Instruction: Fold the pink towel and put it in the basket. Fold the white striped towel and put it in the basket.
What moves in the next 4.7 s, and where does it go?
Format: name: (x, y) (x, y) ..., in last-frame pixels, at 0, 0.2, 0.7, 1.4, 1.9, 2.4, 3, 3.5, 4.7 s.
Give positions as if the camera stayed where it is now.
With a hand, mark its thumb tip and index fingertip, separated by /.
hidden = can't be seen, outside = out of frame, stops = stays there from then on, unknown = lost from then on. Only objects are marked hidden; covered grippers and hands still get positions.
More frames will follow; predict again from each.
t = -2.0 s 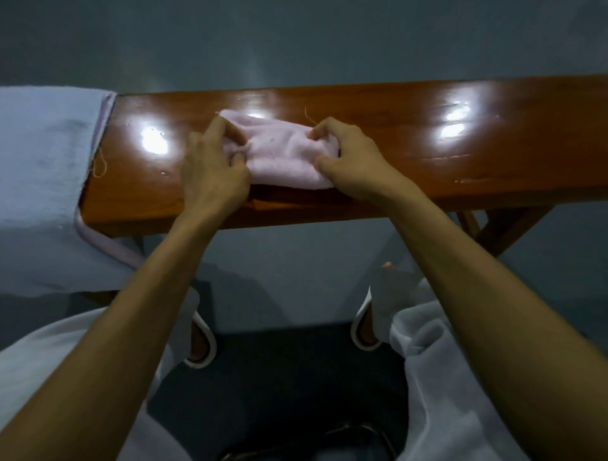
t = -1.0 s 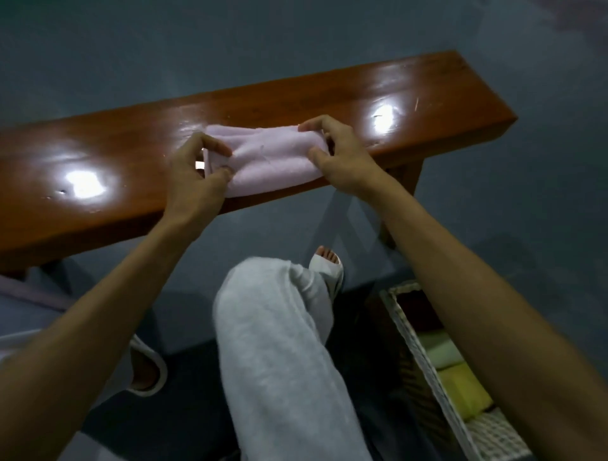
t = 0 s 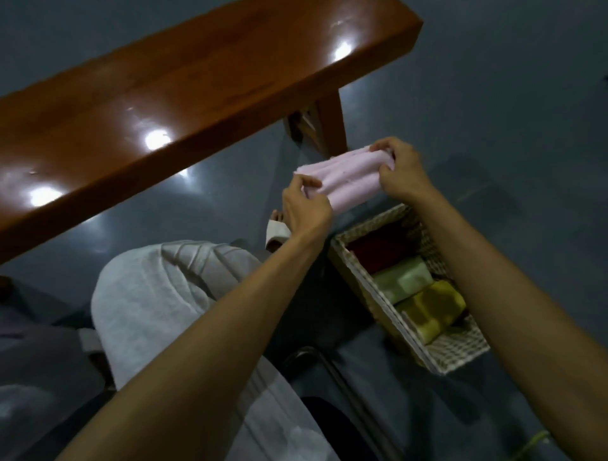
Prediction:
small folded pink towel: (346, 178) (371, 202) (396, 240) (381, 244) (380, 246) (380, 246) (380, 248) (380, 248) hidden
left hand: (313, 195)/(318, 183) (340, 221)/(348, 207) (377, 254)/(379, 247) (369, 256)/(362, 261) (370, 283)/(366, 249) (371, 273)/(366, 271) (368, 243)/(362, 230) (313, 193)/(310, 160) outside
right hand: (386, 170)/(372, 155) (410, 197)/(396, 181) (422, 236)/(419, 221) (405, 249)/(413, 239) (402, 259)/(405, 244) (396, 252)/(403, 247) (395, 243)/(395, 226) (341, 179)/(340, 162) outside

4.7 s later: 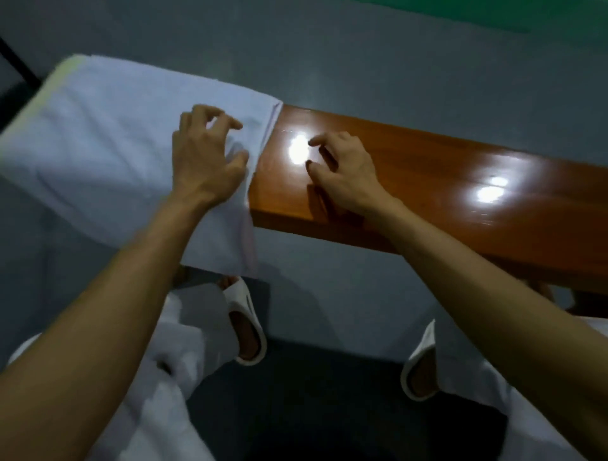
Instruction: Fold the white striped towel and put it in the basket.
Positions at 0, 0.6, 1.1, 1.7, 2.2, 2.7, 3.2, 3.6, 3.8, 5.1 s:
white striped towel: (143, 143) (163, 145) (165, 141) (306, 173) (429, 188) (424, 192) (426, 191) (432, 191) (431, 188) (441, 180)
left hand: (243, 149)/(236, 130) (106, 135)/(96, 128) (115, 127)/(90, 130) (280, 129)/(281, 129) (375, 148)/(364, 156) (374, 174)/(359, 149) (331, 155)/(313, 146) (338, 152)/(335, 155) (334, 149)/(323, 142) (332, 134)/(322, 139)
right hand: (311, 161)/(310, 144) (246, 144)/(258, 142) (253, 142)/(264, 138) (393, 150)/(403, 149) (494, 170)/(503, 171) (464, 184)/(480, 162) (503, 184)/(517, 183) (510, 183)/(513, 191) (510, 183)/(507, 181) (540, 174)/(535, 171)

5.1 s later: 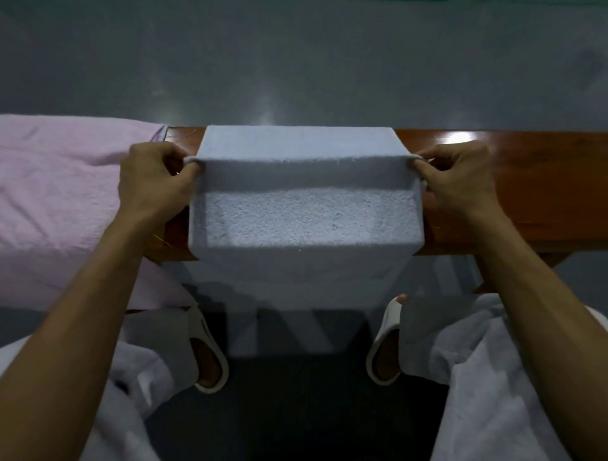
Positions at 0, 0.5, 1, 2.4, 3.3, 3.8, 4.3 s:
white striped towel: (304, 185) (309, 179) (323, 92) (305, 187) (304, 192) (311, 191) (311, 190)
left hand: (199, 157)/(194, 162) (212, 156)/(212, 153) (188, 109)/(181, 101) (296, 181)/(291, 150) (241, 178)/(231, 146) (239, 178)/(217, 147) (218, 176)/(212, 181)
right hand: (413, 156)/(412, 152) (412, 142)/(402, 140) (449, 98)/(447, 97) (298, 195)/(306, 157) (352, 185)/(372, 152) (400, 159)/(415, 153) (396, 170)/(406, 176)

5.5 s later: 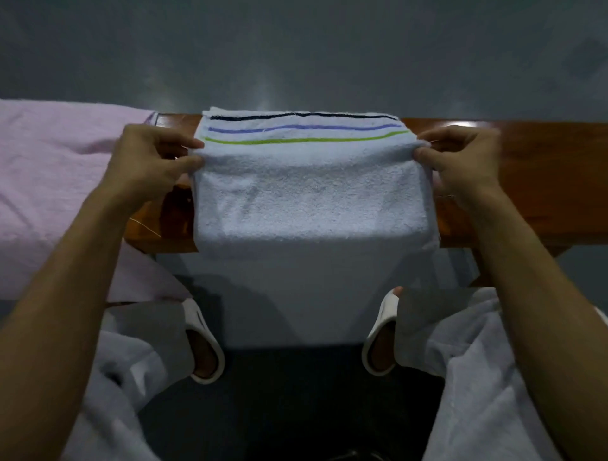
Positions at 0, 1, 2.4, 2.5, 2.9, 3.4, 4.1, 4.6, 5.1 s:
white striped towel: (312, 175) (307, 92) (302, 173) (303, 172) (303, 174) (303, 183) (308, 182) (321, 179) (284, 184)
left hand: (201, 154)/(199, 138) (163, 82)/(151, 92) (275, 154)/(252, 118) (294, 167)/(278, 130) (271, 164)/(247, 130) (271, 173)/(245, 137) (300, 182)/(279, 162) (254, 160)/(261, 167) (247, 165)/(246, 163)
right hand: (413, 150)/(418, 140) (455, 82)/(464, 86) (348, 153)/(370, 106) (315, 170)/(328, 124) (340, 157)/(358, 127) (343, 164)/(360, 137) (395, 162)/(401, 162) (374, 126)/(376, 129) (288, 133)/(289, 133)

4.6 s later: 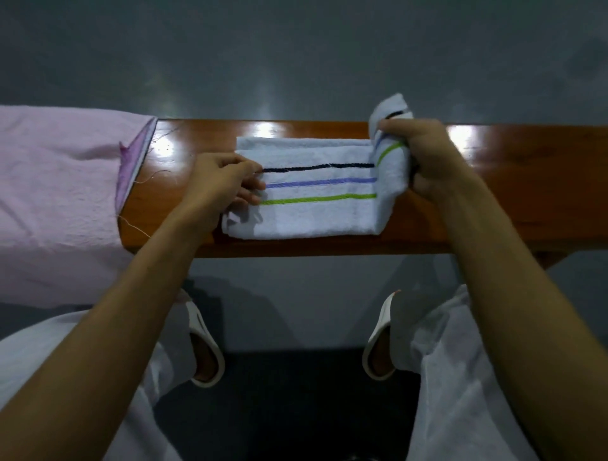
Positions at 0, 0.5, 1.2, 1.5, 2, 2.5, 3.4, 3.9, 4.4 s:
white striped towel: (321, 184) (283, 189) (280, 186) (273, 185) (275, 186) (272, 187) (278, 198) (284, 202) (293, 193)
left hand: (254, 165)/(260, 172) (247, 170)/(246, 168) (265, 144)/(260, 125) (265, 170)/(249, 137) (254, 172)/(236, 137) (227, 181)/(225, 156) (240, 241)/(239, 180) (247, 190)/(230, 167) (251, 167)/(230, 162)
right hand: (374, 131)/(376, 134) (287, 139)/(289, 138) (301, 140)/(300, 126) (275, 171)/(284, 138) (294, 166)/(307, 133) (308, 186)/(310, 161) (324, 237)/(311, 203) (308, 214)/(318, 201) (326, 169)/(335, 186)

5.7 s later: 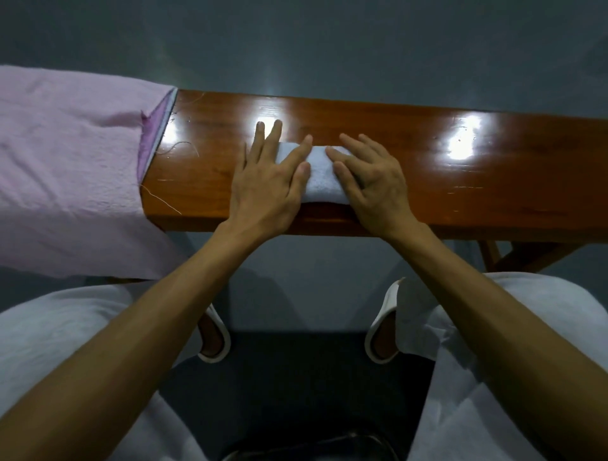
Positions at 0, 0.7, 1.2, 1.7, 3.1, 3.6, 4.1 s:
white striped towel: (316, 174) (317, 171) (317, 168) (321, 167) (432, 189) (529, 233) (576, 302)
left hand: (303, 162)/(303, 135) (287, 162)/(286, 137) (284, 163)/(284, 153) (296, 164)/(285, 153) (377, 190)/(393, 171) (469, 235)/(487, 214) (521, 311)/(533, 288)
right hand: (339, 162)/(334, 147) (355, 158)/(349, 135) (361, 163)/(352, 150) (360, 171)/(353, 145) (484, 197)/(481, 160) (571, 254)/(576, 218) outside

